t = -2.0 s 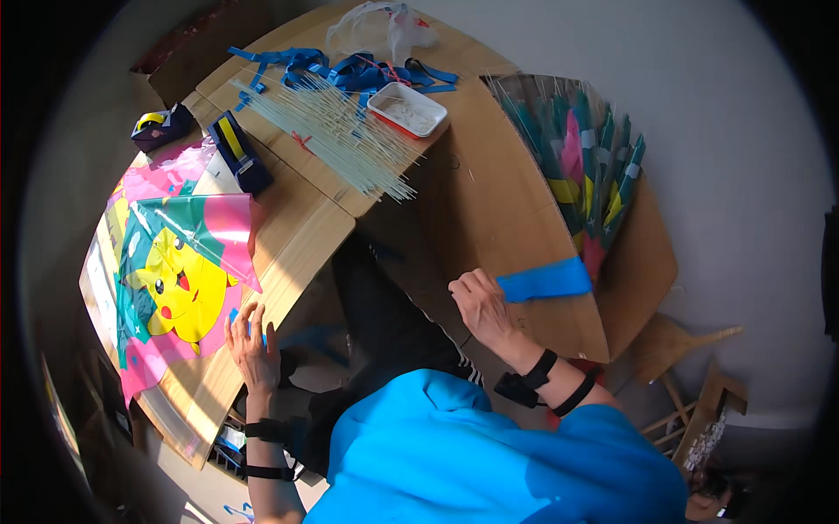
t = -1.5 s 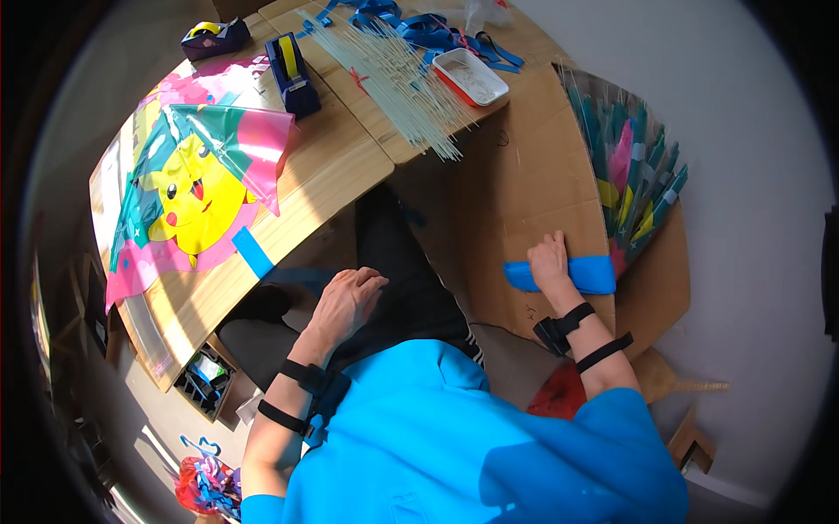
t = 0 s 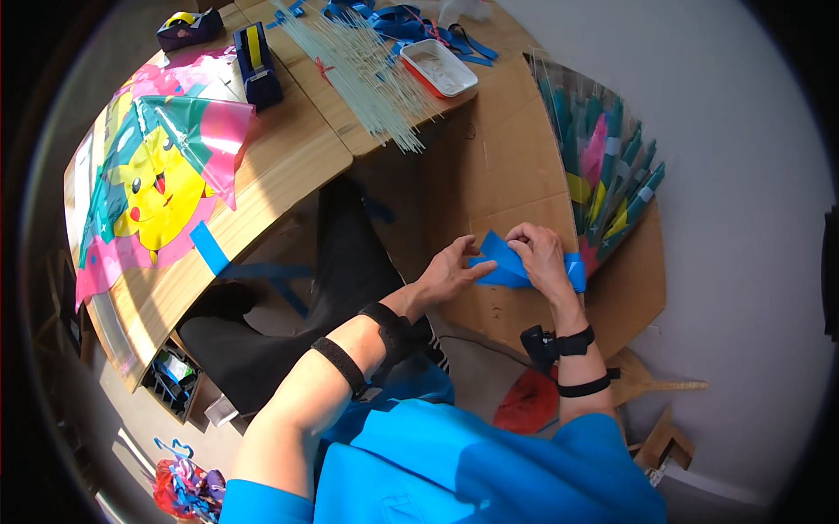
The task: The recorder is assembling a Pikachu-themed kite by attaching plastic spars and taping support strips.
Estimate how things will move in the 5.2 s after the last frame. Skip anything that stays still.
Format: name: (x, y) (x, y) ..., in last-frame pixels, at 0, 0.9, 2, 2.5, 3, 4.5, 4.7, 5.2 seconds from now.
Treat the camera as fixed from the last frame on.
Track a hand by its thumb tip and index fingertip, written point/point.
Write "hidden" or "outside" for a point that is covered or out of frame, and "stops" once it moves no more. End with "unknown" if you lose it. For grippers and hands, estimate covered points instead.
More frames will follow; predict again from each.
blue plastic ribbon strip: (505, 257) (476, 173) (247, 323) (236, 331) (261, 382) (175, 402) stops
left hand: (487, 259)/(480, 245) (386, 140)/(398, 146) (245, 319)/(246, 329) (216, 350)/(225, 343) (249, 401)/(262, 397) (178, 418)/(173, 409) (176, 416)/(176, 407) (171, 409)/(166, 394)
right hand: (513, 243)/(513, 239) (533, 246)/(545, 226) (229, 298)/(240, 301) (237, 279)/(271, 297) (315, 217)/(342, 215) (181, 412)/(180, 405) (181, 410)/(183, 402) (175, 401)/(179, 394)

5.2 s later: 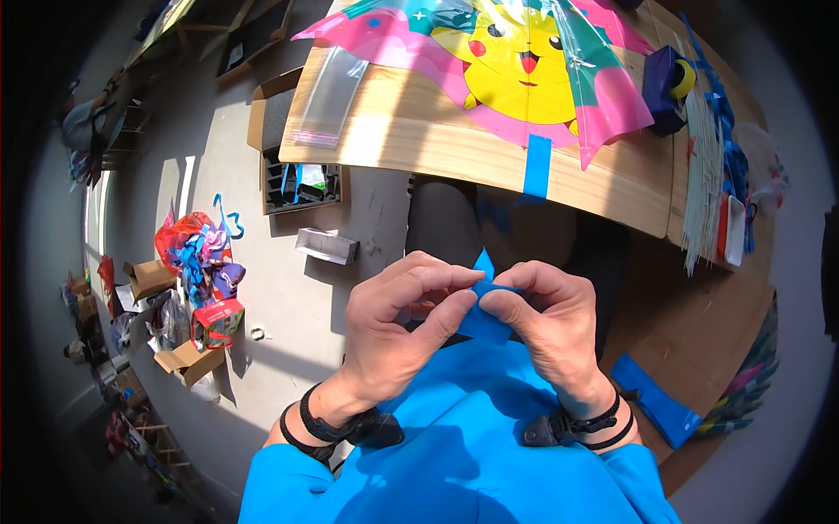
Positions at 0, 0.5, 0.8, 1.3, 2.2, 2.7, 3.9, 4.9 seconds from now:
blue plastic ribbon strip: (486, 301) (489, 318) (489, 320) (486, 284) (507, 167) (505, 171) (504, 174) (497, 169)
left hand: (466, 296)/(474, 275) (468, 306)/(476, 296) (467, 307)/(472, 302) (441, 262)/(450, 269) (496, 155)/(484, 131) (478, 181)/(508, 158) (486, 180)/(508, 153) (476, 179)/(501, 146)
right hand: (486, 297)/(482, 287) (485, 307)/(481, 304) (485, 310)/(483, 310) (537, 266)/(540, 253) (513, 176)/(539, 162) (523, 176)/(522, 140) (522, 175)/(520, 143) (681, 123)/(677, 127)

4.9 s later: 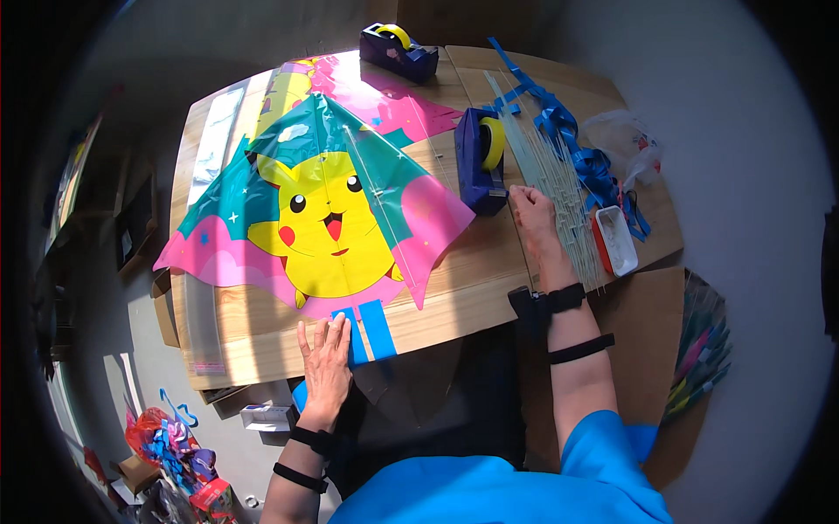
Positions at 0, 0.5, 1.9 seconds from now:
piece of clear tape: hidden (503, 184) (356, 307)
right hand: (511, 188)/(510, 193) (507, 184)/(503, 189) (367, 310)/(355, 306)

